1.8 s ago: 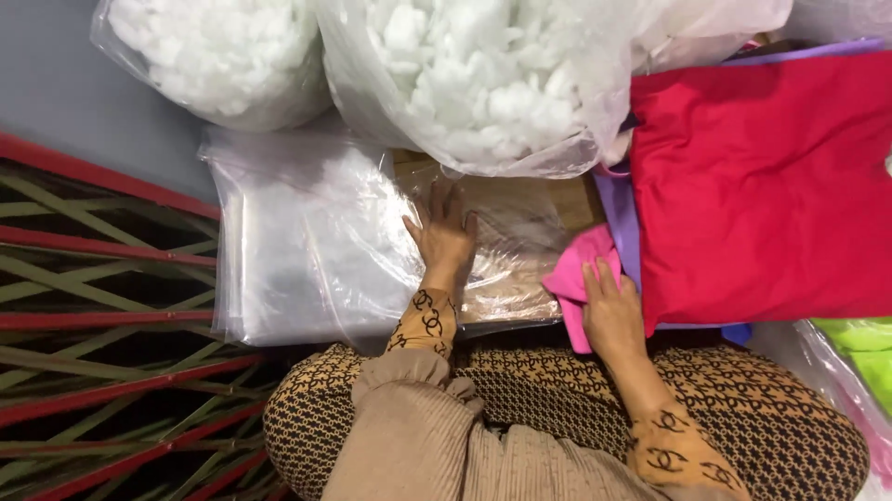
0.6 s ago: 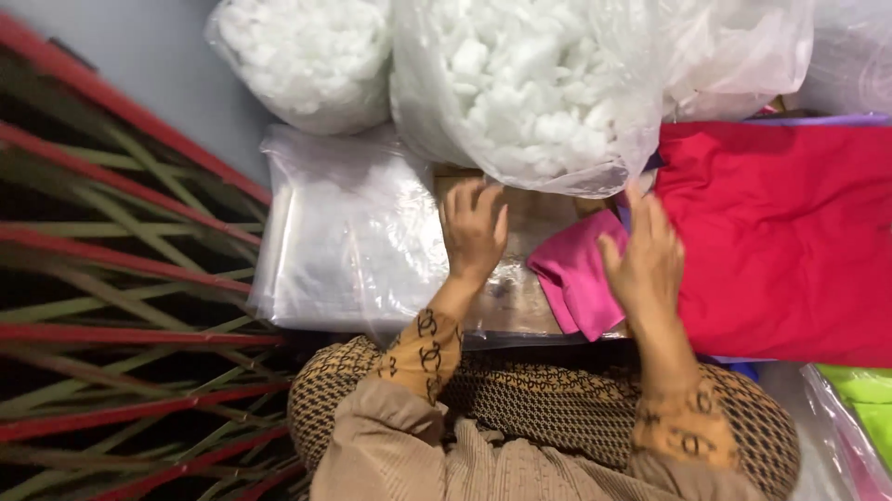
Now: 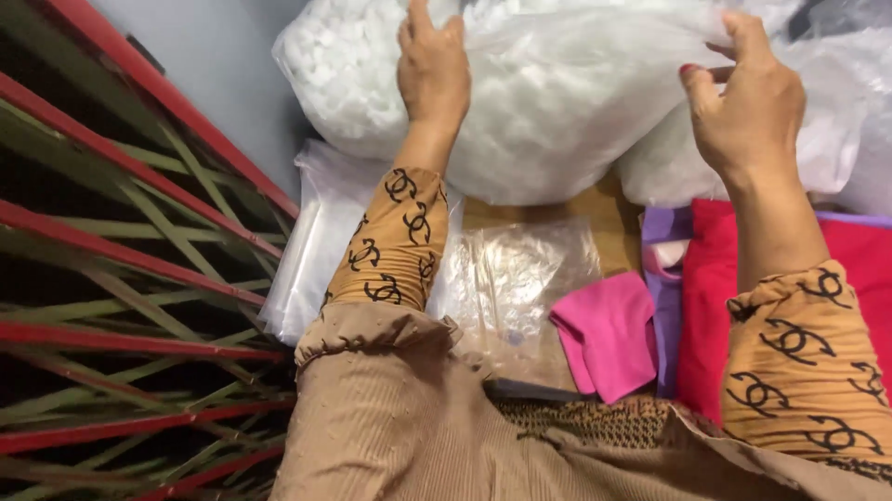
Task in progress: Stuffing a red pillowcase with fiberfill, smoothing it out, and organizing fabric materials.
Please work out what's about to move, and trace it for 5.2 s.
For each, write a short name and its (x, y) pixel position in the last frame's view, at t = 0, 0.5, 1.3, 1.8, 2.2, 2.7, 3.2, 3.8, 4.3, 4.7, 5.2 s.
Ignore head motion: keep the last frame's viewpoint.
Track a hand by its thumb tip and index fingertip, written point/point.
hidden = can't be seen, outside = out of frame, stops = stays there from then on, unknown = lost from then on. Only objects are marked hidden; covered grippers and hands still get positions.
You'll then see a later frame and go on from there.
pink cloth: (608, 334) (608, 334) (608, 334) (597, 303) (578, 302) (637, 274) (621, 387) (499, 319) (582, 283) (605, 251) (554, 315)
single clear plastic bag: (509, 299) (509, 299) (509, 299) (504, 302) (504, 300) (519, 260) (516, 277) (509, 292) (498, 286) (501, 279) (495, 285)
large bag of white fiberfill: (571, 90) (589, 100) (566, 142) stops
left hand: (446, 40)/(453, 32) (585, 217)/(586, 155) (472, 209)/(529, 197) (485, 267)/(475, 247) (492, 269)/(502, 253) (414, 200)/(415, 218) (428, 351)/(415, 355) (453, 305)/(441, 278) (455, 292)/(440, 266) (449, 280)/(436, 255) (465, 311)/(453, 285)
right hand: (693, 70)/(715, 25) (671, 167)/(715, 119) (632, 214)/(693, 193) (605, 294)/(606, 289) (564, 251)/(555, 237) (637, 220)/(663, 229) (620, 346)/(620, 317) (451, 352)/(459, 312) (549, 288)/(565, 273) (580, 254)/(591, 240) (520, 335)/(526, 307)

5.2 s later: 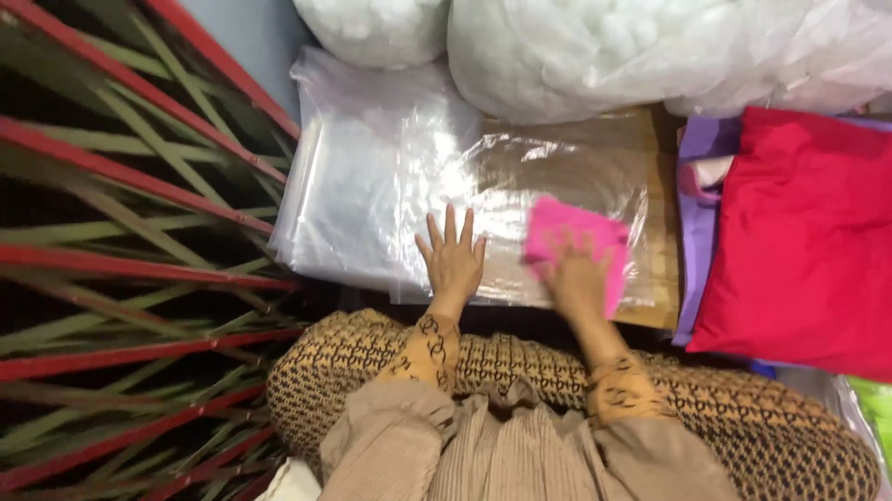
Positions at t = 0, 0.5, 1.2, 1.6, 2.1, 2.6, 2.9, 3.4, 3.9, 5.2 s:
pink cloth: (577, 244) (574, 271) (638, 249) (556, 242) (531, 208) (526, 159) (628, 149) (606, 218) (659, 225) (571, 223)
single clear plastic bag: (516, 212) (522, 214) (521, 214) (500, 234) (514, 231) (509, 232) (505, 224) (509, 229) (525, 236) (522, 243)
left hand: (484, 240)/(470, 213) (498, 255)/(480, 225) (525, 252)/(508, 221) (516, 283)/(498, 249) (487, 229)/(471, 191) (488, 188)/(475, 159) (489, 188)/(472, 160) (482, 198)/(460, 169) (572, 266)/(532, 222) (557, 240)/(574, 175)
right hand: (540, 265)/(547, 235) (541, 292)/(548, 274) (611, 257)/(621, 232) (525, 269)/(521, 233) (493, 237)/(493, 194) (497, 189)/(500, 156) (608, 161)/(619, 137) (587, 238)/(591, 209) (658, 241)/(660, 227) (584, 213)/(582, 206)

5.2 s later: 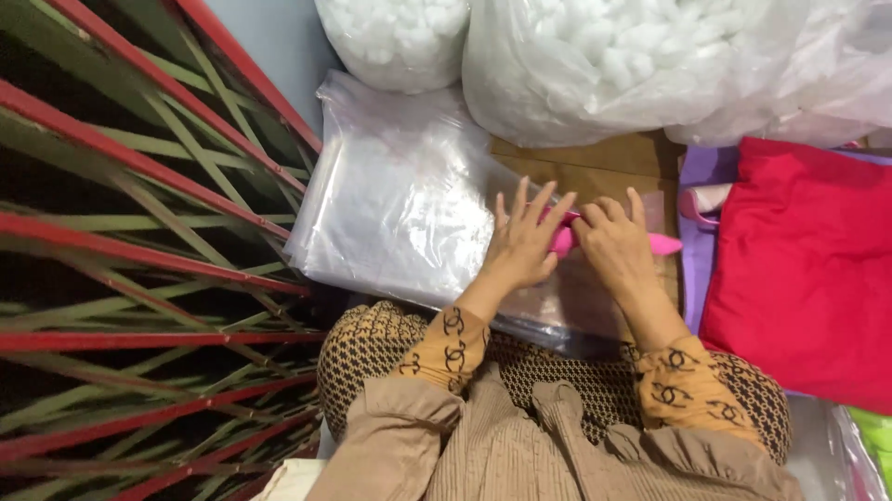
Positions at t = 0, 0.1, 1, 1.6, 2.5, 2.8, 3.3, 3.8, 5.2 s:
pink cloth: (569, 239) (628, 237) (618, 281) (556, 246) (641, 248) (521, 245) (523, 205) (514, 247) (598, 214)
single clear plastic bag: (523, 257) (534, 251) (564, 222) (503, 237) (512, 241) (501, 244) (534, 248) (531, 236) (511, 228)
left hand: (557, 257)/(573, 195) (572, 256)/(605, 193) (414, 143)/(435, 138) (431, 230)/(422, 210) (451, 276)/(442, 238) (437, 300)/(442, 247) (472, 271)/(474, 212) (467, 269)/(471, 207) (468, 268)/(460, 210)
right hand: (584, 232)/(582, 226) (590, 238)/(588, 236) (598, 299)/(626, 296) (553, 254)/(561, 234) (632, 259)/(635, 225) (502, 274)/(496, 243) (513, 226)/(498, 198) (525, 270)/(522, 236) (615, 252)/(621, 229)

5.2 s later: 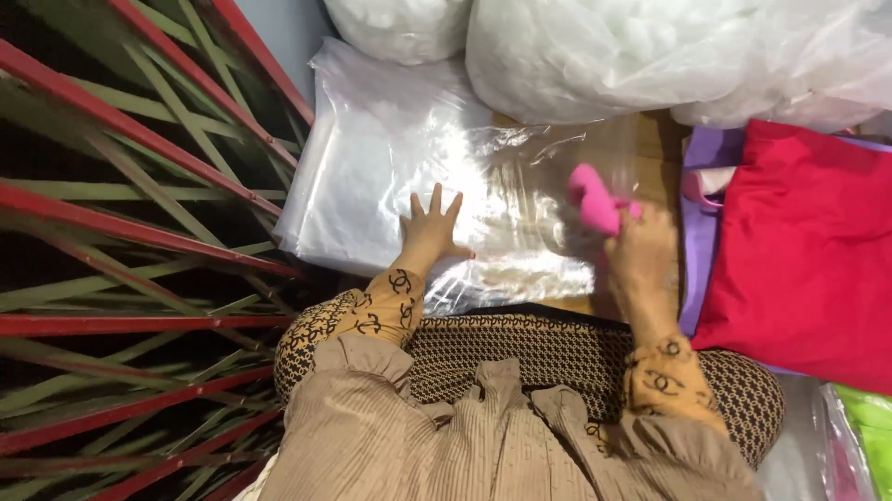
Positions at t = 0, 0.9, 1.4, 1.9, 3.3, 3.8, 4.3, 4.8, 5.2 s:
pink cloth: (598, 203) (639, 231) (622, 234) (606, 221) (522, 259) (553, 270) (608, 249) (643, 228) (565, 250)
single clear plastic bag: (513, 216) (518, 233) (518, 232) (521, 227) (530, 198) (538, 206) (532, 208) (508, 207) (519, 216)
left hand: (469, 257)/(460, 197) (474, 271)/(459, 222) (466, 262)/(449, 222) (424, 180)/(418, 157) (465, 249)/(451, 223) (463, 253)/(448, 225) (474, 251)/(453, 226) (493, 257)/(469, 226) (486, 276)/(460, 243)
right hand: (614, 242)/(621, 218) (613, 250)/(620, 217) (610, 259)/(611, 230) (615, 232)/(621, 217) (515, 290)/(515, 254) (534, 296)/(539, 265) (494, 275)/(487, 234) (608, 246)/(628, 228) (549, 285)/(543, 256)

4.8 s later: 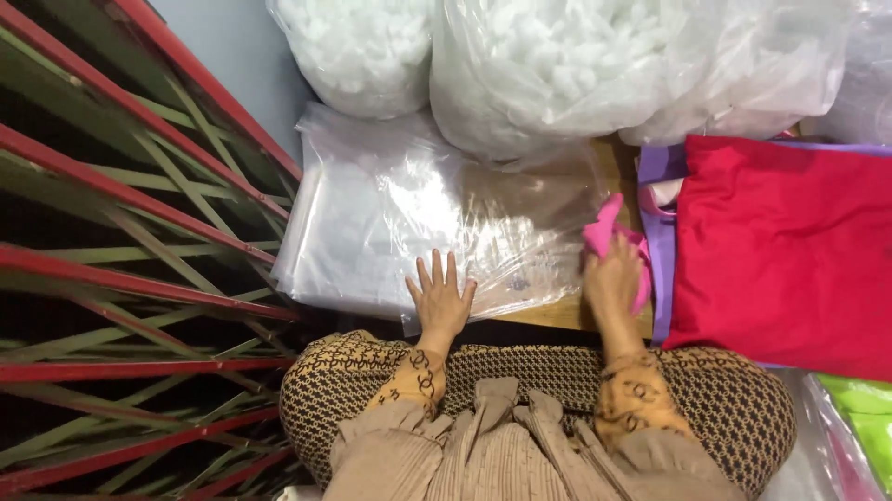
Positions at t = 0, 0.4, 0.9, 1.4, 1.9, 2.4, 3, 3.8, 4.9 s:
pink cloth: (616, 245) (547, 272) (493, 259) (479, 236) (552, 211) (582, 218) (570, 245) (577, 227) (507, 235)
single clear plastic bag: (485, 237) (495, 244) (497, 237) (498, 238) (490, 241) (490, 244) (483, 252) (507, 266) (519, 275)
left hand: (476, 284)/(451, 258) (470, 302)/(444, 274) (446, 267)/(427, 240) (436, 248)/(415, 228) (433, 246)/(411, 226) (479, 258)/(455, 233) (511, 281)/(492, 250) (459, 261)/(437, 235) (447, 220)/(456, 212)
right hand: (585, 265)/(603, 246) (536, 307)/(527, 280) (509, 257)/(522, 232) (471, 258)/(463, 221) (519, 237)/(522, 208) (578, 250)/(578, 235) (570, 261)/(584, 246) (553, 250)/(552, 229) (541, 248)/(522, 231)

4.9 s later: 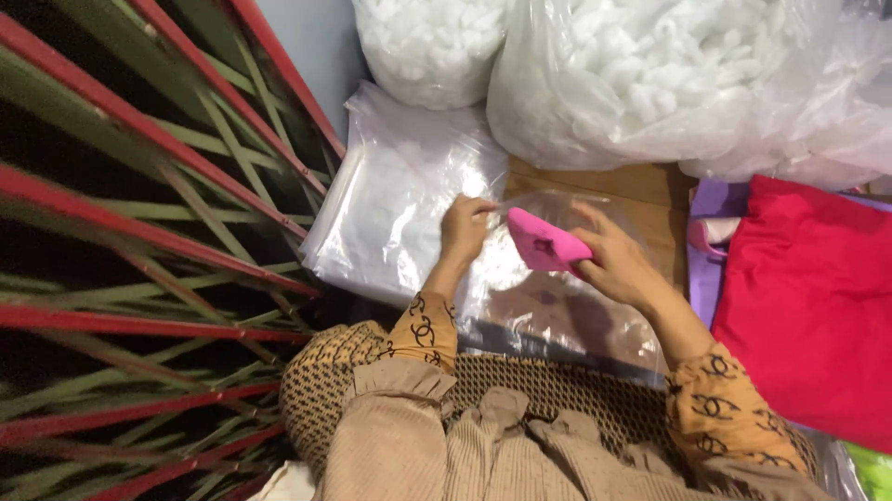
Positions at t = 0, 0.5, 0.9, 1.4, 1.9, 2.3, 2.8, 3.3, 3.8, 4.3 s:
pink cloth: (546, 244) (616, 229) (743, 282) (585, 320) (574, 293) (653, 274) (638, 230) (634, 270) (610, 258) (639, 296)
single clear plastic bag: (551, 285) (551, 309) (536, 240) (495, 234) (532, 269) (516, 263) (531, 264) (518, 263) (520, 267) (530, 280)
left hand: (483, 218)/(493, 211) (513, 270)/(502, 187) (363, 110)/(367, 103) (605, 160)/(601, 155) (493, 283)/(478, 250) (499, 286)/(476, 254) (500, 277)/(476, 245) (501, 278)/(476, 246) (521, 289)/(497, 254) (513, 314)/(490, 275)
right hand: (580, 263)/(563, 242) (656, 240)/(640, 209) (777, 310)/(765, 321) (589, 337)/(585, 328) (542, 314)/(551, 288) (612, 278)/(628, 264) (582, 250)/(597, 236) (587, 276)/(603, 263) (614, 261)/(625, 262) (648, 298)/(666, 303)

